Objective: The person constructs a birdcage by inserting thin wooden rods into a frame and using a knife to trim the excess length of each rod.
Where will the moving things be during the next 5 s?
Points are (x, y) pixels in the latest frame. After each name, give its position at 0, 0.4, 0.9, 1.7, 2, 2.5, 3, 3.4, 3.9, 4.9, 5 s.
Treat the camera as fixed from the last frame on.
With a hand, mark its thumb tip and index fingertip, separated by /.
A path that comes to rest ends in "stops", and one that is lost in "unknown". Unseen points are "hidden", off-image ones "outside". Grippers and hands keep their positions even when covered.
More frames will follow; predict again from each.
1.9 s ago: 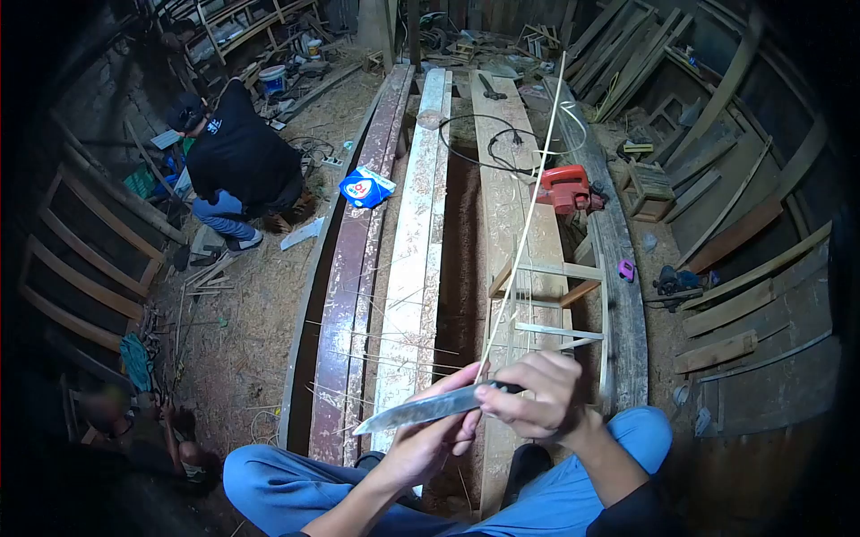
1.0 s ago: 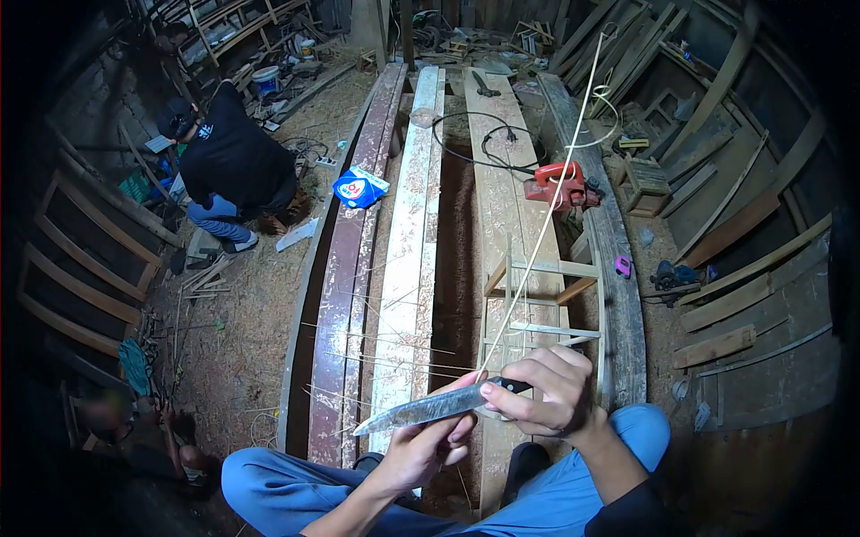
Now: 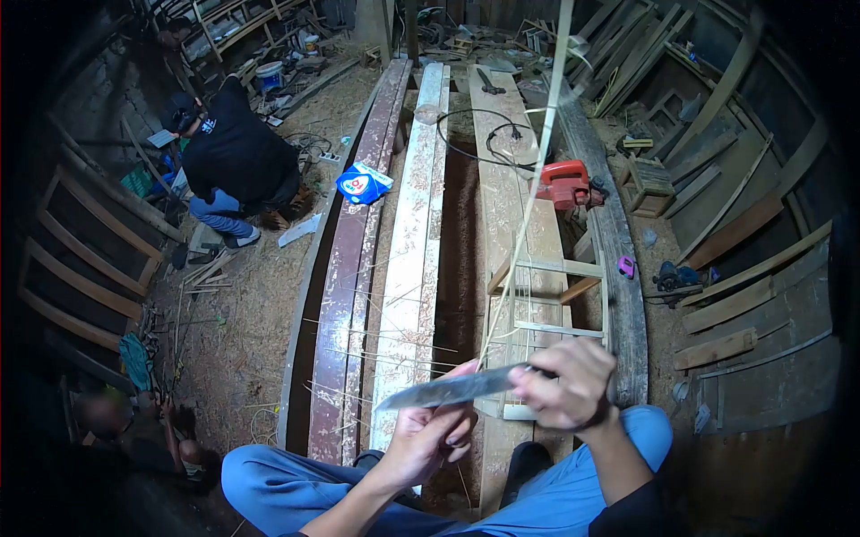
steel knife with black handle: (476, 384) (459, 396) (457, 398) (467, 396) (492, 359) (460, 391) (461, 398) (475, 381) (519, 329) (452, 389) (454, 391)
long thin bamboo rod: (529, 215) (535, 215) (525, 214) (535, 215) (522, 243) (524, 214) (539, 217) (532, 225) (519, 239) (529, 247) (538, 249)
left hand: (464, 400)/(466, 356) (459, 402)/(462, 362) (457, 404)/(463, 371) (461, 407)/(469, 385) (467, 400)/(476, 384) (451, 395)/(462, 372) (459, 403)/(469, 370) (455, 395)/(464, 382) (455, 389)/(468, 375) (462, 396)/(459, 388) (461, 400)/(464, 389)
right hand: (510, 384)/(515, 368) (495, 395)/(489, 384) (493, 394)/(485, 384) (501, 393)/(497, 383) (522, 364)/(525, 348) (493, 393)/(488, 379) (492, 395)/(486, 385) (504, 383)/(503, 367) (549, 335)/(555, 320) (484, 392)/(483, 377) (487, 390)/(486, 376)

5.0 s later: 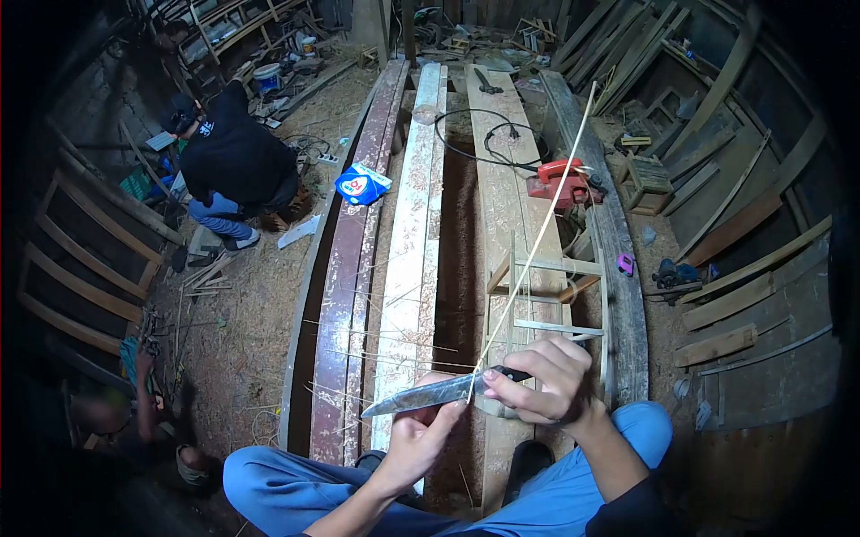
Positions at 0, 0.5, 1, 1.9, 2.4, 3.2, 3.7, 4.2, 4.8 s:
steel knife with black handle: (454, 389) (531, 309) (490, 343) (472, 367) (545, 283) (454, 370) (453, 385) (493, 338) (452, 377)
long thin bamboo rod: (536, 247) (527, 253) (470, 250) (521, 247) (504, 261) (494, 250) (519, 258) (506, 276) (499, 259)
left hand: (461, 399)/(464, 388) (456, 385)/(462, 377) (450, 369)/(458, 366) (466, 383)/(481, 393) (451, 379)/(468, 378) (450, 376)/(459, 355) (454, 383)/(457, 349) (454, 383)/(465, 382) (460, 380)/(469, 353)
right hand: (488, 389)/(486, 374) (561, 317)/(571, 302) (517, 351)/(519, 335) (501, 369)/(504, 354) (574, 300)/(580, 290) (488, 377)/(489, 363) (486, 387)/(483, 372) (524, 339)/(528, 328) (485, 381)/(487, 365)

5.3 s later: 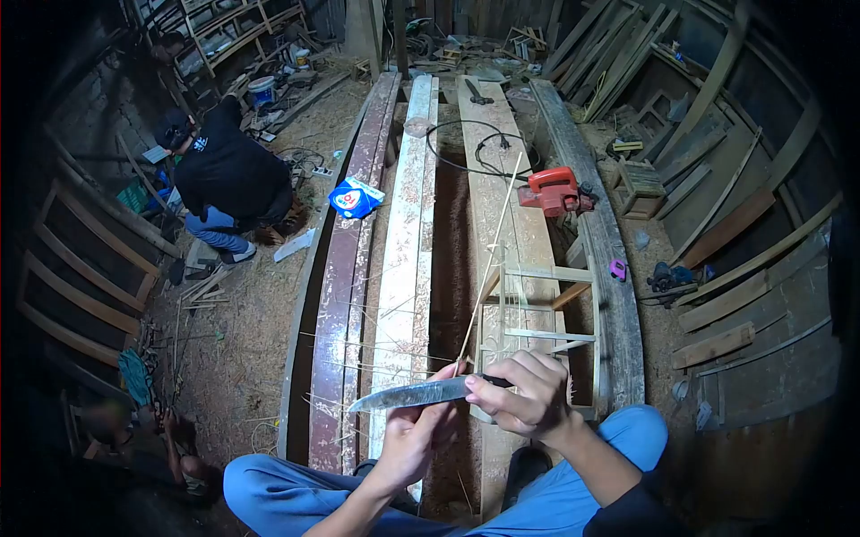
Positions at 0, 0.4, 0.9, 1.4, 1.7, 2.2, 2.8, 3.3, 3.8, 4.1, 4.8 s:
steel knife with black handle: (441, 391) (449, 387) (511, 316) (544, 278) (449, 377) (437, 397) (493, 334) (476, 355) (484, 359) (468, 380) (476, 372)
long thin bamboo rod: (488, 273) (497, 273) (489, 282) (453, 275) (452, 273) (487, 286) (475, 307) (469, 297) (469, 295) (482, 325) (499, 312)
left hand: (444, 393)/(453, 365) (450, 397)/(461, 368) (440, 391)/(454, 361) (436, 381)/(444, 366) (440, 380)/(448, 369) (445, 398)/(451, 371) (441, 391)/(452, 367) (438, 383)/(446, 365) (454, 375)/(467, 362) (457, 383)/(466, 355) (453, 393)/(465, 389)
right hand: (472, 394)/(467, 380) (479, 391)/(476, 376) (539, 323)/(546, 315) (573, 305)/(581, 297) (477, 383)/(484, 367) (463, 402)/(466, 385) (512, 343)/(523, 330) (501, 360)/(510, 345) (508, 368)/(522, 352) (492, 388)/(503, 369) (502, 375)/(512, 354)

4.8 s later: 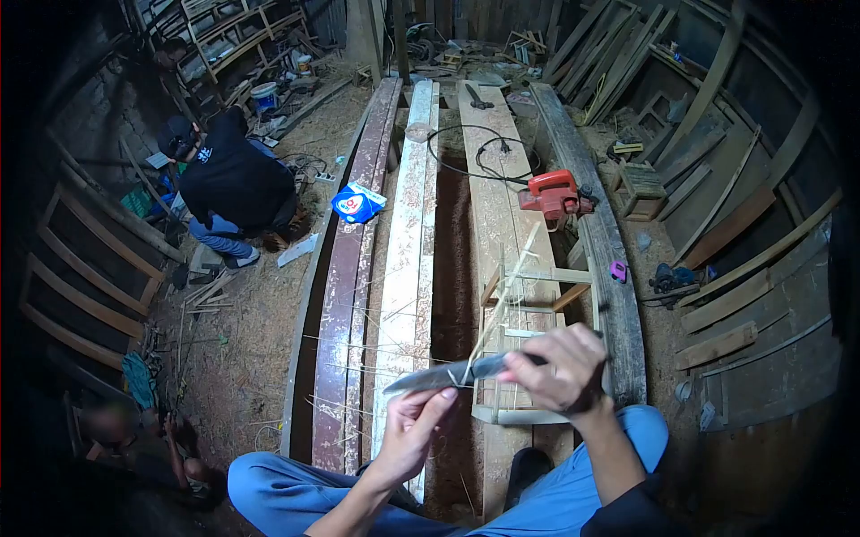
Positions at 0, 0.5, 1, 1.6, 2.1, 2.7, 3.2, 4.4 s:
steel knife with black handle: (473, 369) (511, 318) (464, 365) (475, 366) (595, 244) (465, 339) (481, 327) (445, 386)
long thin bamboo rod: (496, 311) (453, 335) (463, 340) (477, 344) (440, 341) (445, 342) (471, 365) (481, 332)
left hand: (451, 390)/(464, 387) (443, 378)/(455, 358) (448, 378)/(462, 392) (461, 392)/(470, 408) (427, 382)/(437, 360) (443, 369)/(448, 370) (468, 384)/(477, 370) (451, 391)/(454, 376)
right hand: (498, 373)/(508, 351) (534, 330)/(549, 315) (483, 373)/(494, 356) (499, 371)/(511, 349) (618, 263)/(623, 267) (464, 377)/(481, 328) (477, 359)/(492, 314) (462, 392)/(477, 374)

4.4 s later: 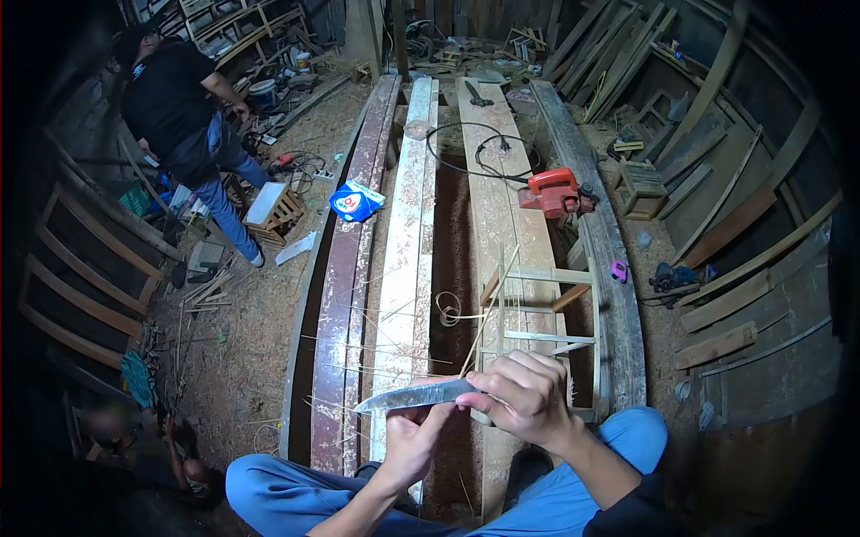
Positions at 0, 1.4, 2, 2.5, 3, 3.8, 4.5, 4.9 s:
steel knife with black handle: (443, 392) (466, 370) (457, 377) (455, 390) (468, 383) (521, 323) (464, 385) (475, 378)
long thin bamboo rod: (480, 336) (450, 335) (461, 333) (477, 337) (472, 338) (469, 345) (455, 359) (465, 353)
left hand: (450, 396)/(453, 381) (467, 382)/(473, 370) (450, 377)/(456, 348) (460, 393)/(461, 360) (455, 388)/(461, 359) (453, 382)/(463, 361) (459, 391)/(458, 356) (462, 389)/(473, 360)
right hand: (460, 398)/(476, 380) (488, 381)/(509, 357) (475, 388)/(495, 363) (473, 401)/(493, 374) (486, 388)/(504, 365) (537, 336)/(563, 317) (483, 395)/(510, 369) (492, 387)/(517, 358)

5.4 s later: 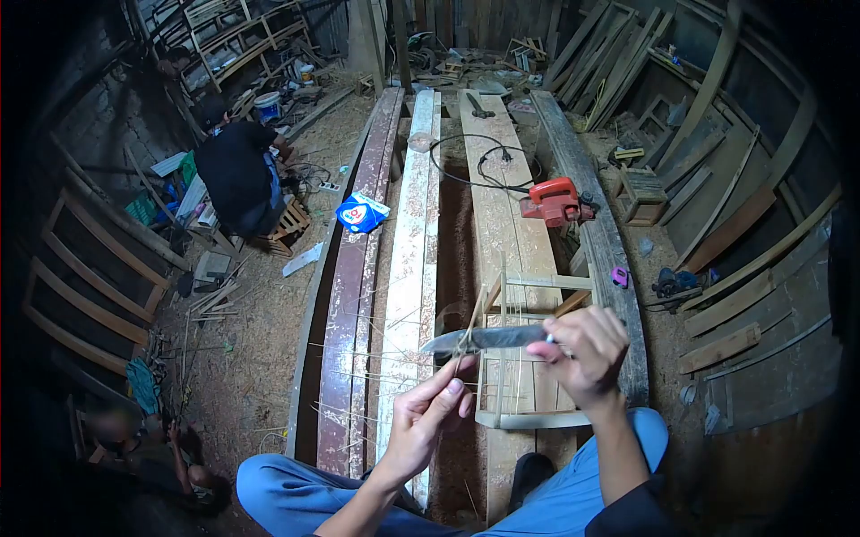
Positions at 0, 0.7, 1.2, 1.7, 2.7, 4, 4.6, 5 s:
steel knife with black handle: (508, 337) (612, 252) (480, 357) (486, 359) (473, 373) (468, 395) (611, 268) (520, 324)
long thin bamboo rod: (460, 360) (416, 351) (448, 352) (473, 375) (480, 360) (482, 379) (480, 387) (468, 363)
left hand: (459, 381)/(470, 359) (412, 378)/(428, 357) (450, 375)/(456, 357) (466, 392)/(472, 373) (465, 394)/(479, 386) (468, 412)/(481, 399) (457, 406)/(480, 392) (466, 372)/(479, 361)
right hand: (526, 346)/(549, 324) (632, 273)/(641, 278) (496, 369)/(521, 349) (503, 367)/(527, 346) (491, 378)/(512, 357) (487, 400)/(507, 371) (603, 282)/(607, 287) (533, 341)/(544, 332)

